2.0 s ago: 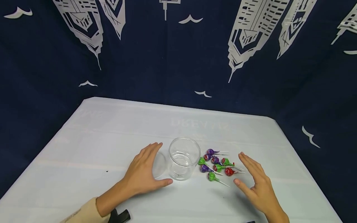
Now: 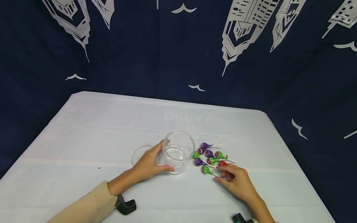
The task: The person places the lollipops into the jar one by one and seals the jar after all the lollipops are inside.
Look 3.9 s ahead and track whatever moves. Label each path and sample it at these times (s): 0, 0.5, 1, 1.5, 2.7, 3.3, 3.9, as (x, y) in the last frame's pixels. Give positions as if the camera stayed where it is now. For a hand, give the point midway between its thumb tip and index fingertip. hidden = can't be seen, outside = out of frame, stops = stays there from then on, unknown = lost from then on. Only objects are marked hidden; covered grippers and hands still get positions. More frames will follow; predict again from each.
green lollipop: (207, 170) (207, 170) (207, 171) (207, 170) (208, 168) (209, 165) (209, 158)
right hand: (219, 175) (218, 177) (218, 177) (219, 177) (221, 174) (223, 172) (223, 165)

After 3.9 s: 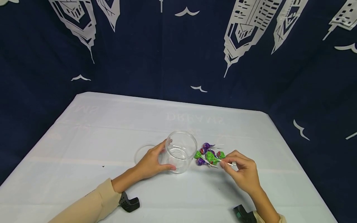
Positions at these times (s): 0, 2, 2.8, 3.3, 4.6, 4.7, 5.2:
green lollipop: (211, 157) (185, 145) (180, 158) stops
right hand: (225, 164) (197, 145) (211, 148) (219, 154) (214, 164) (213, 164) (212, 166)

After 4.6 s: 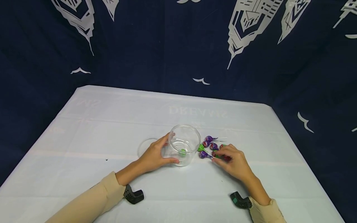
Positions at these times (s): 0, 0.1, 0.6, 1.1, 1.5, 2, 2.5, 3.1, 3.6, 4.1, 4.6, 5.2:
purple lollipop: (204, 155) (204, 155) (204, 155) (205, 155) (205, 156) (206, 157) (207, 154) (207, 151) (208, 147) (208, 144) (208, 138) (200, 137)
right hand: (218, 158) (217, 158) (216, 160) (215, 160) (215, 160) (217, 160) (216, 158) (218, 155) (220, 153) (223, 149) (221, 143) (213, 140)

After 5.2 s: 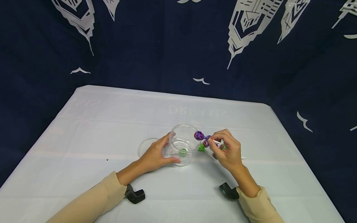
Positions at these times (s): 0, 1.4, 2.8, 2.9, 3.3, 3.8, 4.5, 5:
purple lollipop: (201, 136) (188, 156) stops
right hand: (214, 139) (209, 139) (214, 150) (214, 151) (214, 151) (212, 153) stops

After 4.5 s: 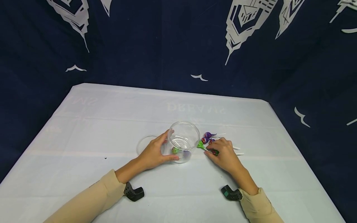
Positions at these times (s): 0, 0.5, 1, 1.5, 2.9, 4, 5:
green lollipop: (201, 146) (201, 146) (201, 146) (202, 144) (206, 134) (203, 124) (184, 142)
right hand: (209, 151) (209, 152) (210, 151) (212, 149) (217, 140) (216, 129) (201, 130)

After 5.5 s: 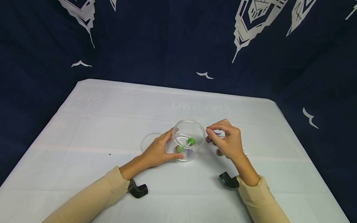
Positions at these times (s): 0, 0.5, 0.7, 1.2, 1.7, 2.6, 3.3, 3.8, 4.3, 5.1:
right hand: (212, 131) (218, 136) (220, 138) (228, 140) (234, 146) (245, 153) (245, 155) (245, 156) (245, 156) (245, 152)

